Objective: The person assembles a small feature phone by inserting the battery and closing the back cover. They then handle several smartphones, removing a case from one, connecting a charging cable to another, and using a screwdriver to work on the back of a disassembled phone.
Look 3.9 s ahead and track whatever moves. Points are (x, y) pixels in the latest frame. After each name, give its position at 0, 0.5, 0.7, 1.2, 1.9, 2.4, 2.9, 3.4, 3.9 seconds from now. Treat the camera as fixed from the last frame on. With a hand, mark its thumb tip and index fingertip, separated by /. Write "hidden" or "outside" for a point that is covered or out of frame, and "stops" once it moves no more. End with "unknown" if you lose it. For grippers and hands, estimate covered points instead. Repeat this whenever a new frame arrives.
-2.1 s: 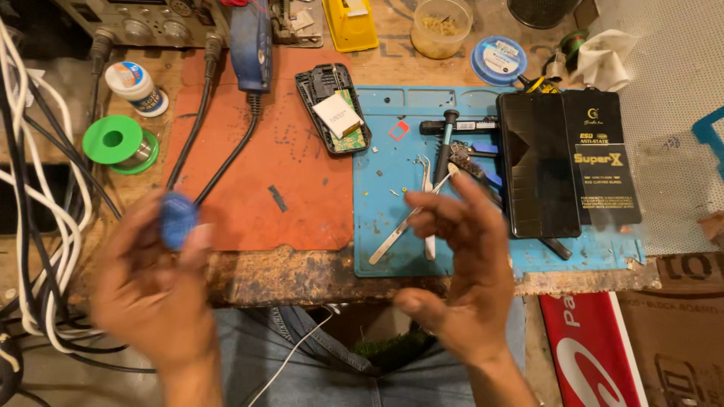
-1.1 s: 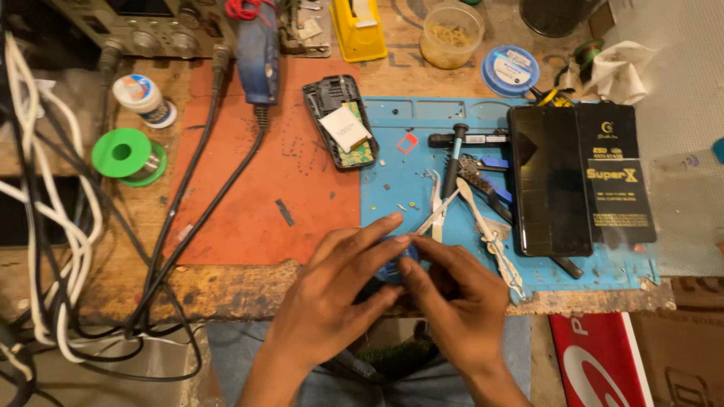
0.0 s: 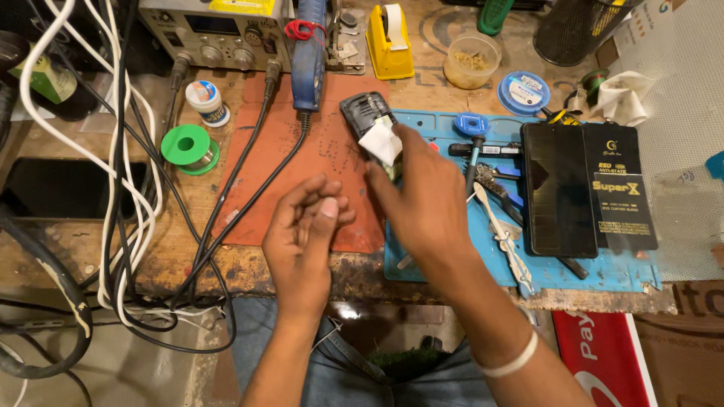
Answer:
feature phone body with green circuit board: (373, 130) (343, 197) (343, 195) (344, 197) (352, 230) (355, 225) (325, 195) (353, 216) (352, 216)
left hand: (329, 206)/(321, 180) (321, 194)/(329, 165) (320, 195)/(329, 165) (316, 194)/(323, 162) (337, 214)/(347, 203) (342, 217)/(348, 201) (320, 208)/(313, 165) (343, 218)/(347, 176) (336, 211)/(348, 177)
right hand: (368, 166)/(394, 126) (342, 243)/(365, 204) (351, 241)/(364, 209) (351, 243)/(363, 212) (372, 195)/(362, 187) (374, 189)/(368, 181) (369, 218)/(377, 196) (378, 186)/(382, 158) (387, 187)/(389, 154)

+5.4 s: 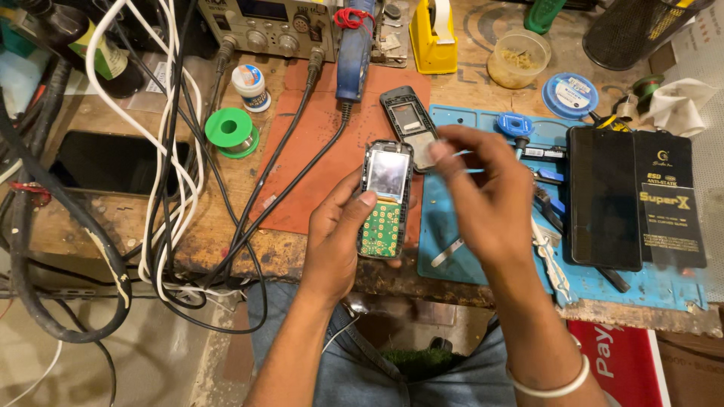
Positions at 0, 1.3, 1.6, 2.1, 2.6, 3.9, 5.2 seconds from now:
feature phone body with green circuit board: (385, 200) (331, 175) (333, 174) (349, 169) (346, 174) (356, 175) (359, 224)
feature phone front cover with keypad: (411, 127) (397, 195) (400, 184) (349, 166) (346, 173) (357, 174) (359, 221)
left hand: (369, 193)/(385, 165) (303, 186)/(309, 145) (308, 185)/(307, 148) (316, 182)/(315, 147) (339, 181)/(344, 157) (335, 177)/(353, 166) (275, 176)/(325, 202)
right hand: (430, 154)/(441, 133) (402, 231)/(416, 201) (400, 218)/(421, 187) (365, 223)/(386, 183) (362, 235)/(378, 193) (369, 232)/(380, 194) (364, 244)/(367, 206)

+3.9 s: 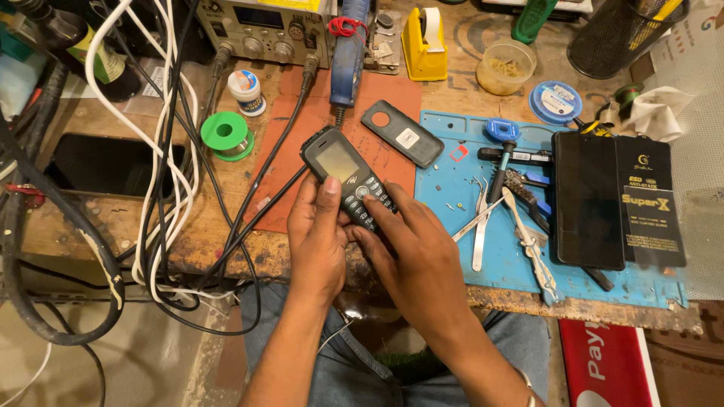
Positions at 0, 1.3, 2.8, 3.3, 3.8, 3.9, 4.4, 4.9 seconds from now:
feature phone body with green circuit board: (347, 179) (350, 225) (377, 187) (384, 217) (380, 218) (374, 207) (306, 189) (315, 190)
feature phone front cover with keypad: (347, 177) (349, 222) hidden (384, 214) (380, 211) hidden hidden hidden
dark feature phone back cover: (403, 133) (403, 133) (403, 133) (403, 133) (403, 133) (403, 133) (398, 122) (317, 193)
left hand: (326, 181)/(344, 170) (267, 177)/(316, 205) (367, 180)/(347, 171) (385, 236)/(384, 204) (375, 229)/(372, 201) (354, 214)/(345, 187) (280, 166)/(303, 147) (307, 172)/(315, 155)
right hand: (359, 234)/(371, 196) (354, 245)/(357, 208) (432, 206)/(427, 176) (433, 218)/(432, 185) (433, 218)/(428, 195) (425, 218)/(416, 197) (419, 152)/(426, 144) (333, 243)/(345, 193)

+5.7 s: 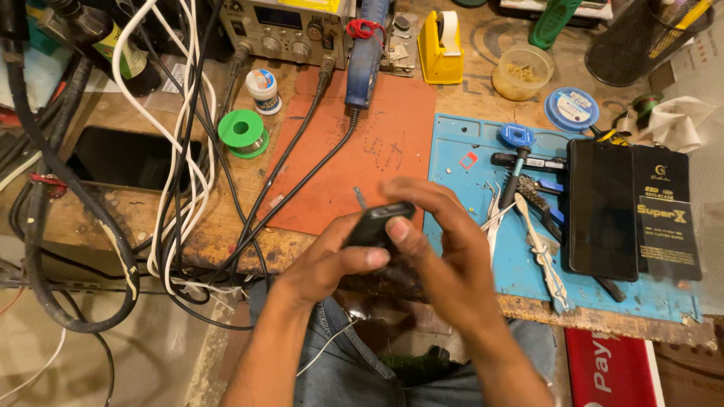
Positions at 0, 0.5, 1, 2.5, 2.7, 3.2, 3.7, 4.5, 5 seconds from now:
feature phone body with green circuit board: (378, 225) (57, 139) (181, 99) stops
feature phone front cover with keypad: hidden (57, 139) (181, 99) stops
black smartphone with blue edge: (132, 159) (132, 159) (132, 159) (353, 306) (367, 332) (433, 354) (441, 359) (438, 362) (435, 354)
translucent phone case with cards: hidden hidden hidden (344, 305) (362, 331) (423, 351) (437, 361) stops
left hand: (370, 251)/(400, 234) (65, 143)/(26, 119) (110, 156)/(106, 117) (361, 377)/(328, 269) (332, 360)/(379, 321) (381, 390)/(421, 319) (401, 391)/(417, 326) (405, 391)/(425, 330) (410, 398)/(416, 334)
right hand: (394, 229)/(392, 194) (397, 256)/(418, 206) (396, 250)/(405, 217) (424, 216)/(404, 221) (418, 249)/(409, 255) (459, 274)/(431, 273) (517, 315)/(477, 290) (527, 321)/(498, 318) (493, 307)/(488, 315)

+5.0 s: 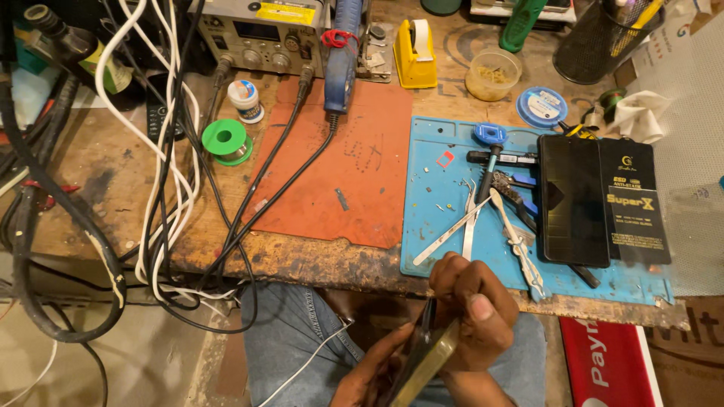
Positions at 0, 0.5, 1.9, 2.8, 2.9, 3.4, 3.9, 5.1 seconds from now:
black smartphone with blue edge: (416, 345) (373, 321) (290, 272) (318, 205) (317, 192) (320, 194) (321, 195) (303, 193)
translucent phone case with cards: (428, 362) (391, 331) (392, 176) stops
left hand: (400, 394)/(406, 333) (348, 377)/(375, 307) (320, 311)/(279, 216) (331, 208)/(284, 161) (332, 194)/(279, 141) (331, 194)/(282, 146) (330, 194)/(281, 147) (319, 191)/(269, 147)
right hand: (472, 298)/(470, 307) (406, 340)/(403, 275) (394, 256)/(394, 231) (386, 257)/(381, 236) (391, 240)/(384, 220) (373, 235)/(367, 218) (371, 239)/(366, 219) (372, 227)/(364, 226)

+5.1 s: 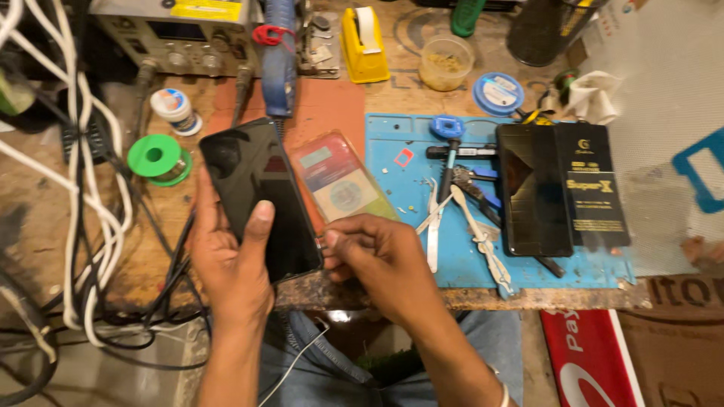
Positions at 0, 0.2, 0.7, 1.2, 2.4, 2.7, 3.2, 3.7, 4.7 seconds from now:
black smartphone with blue edge: (261, 201) (261, 199) (260, 199) (257, 197) (252, 201) (253, 202) (252, 201) (213, 206) (253, 210)
SIM tray with red card: (320, 242) (324, 239) (327, 237) hidden (342, 196) stops
left hand: (268, 205)/(209, 161) (268, 204)/(210, 159) (270, 205)/(207, 159) (266, 206)/(201, 165) (265, 209)/(198, 167) (266, 210)/(201, 168) (265, 208)/(200, 161) (205, 218)/(190, 176) (276, 222)/(231, 164)
right hand: (332, 236)/(324, 235) (342, 230)/(334, 231) (339, 231)/(334, 227) (334, 187)/(347, 179) (720, 259)/(686, 52) outside/(717, 50) outside/(695, 65) (554, 187)/(531, 86) (310, 266)/(304, 245)

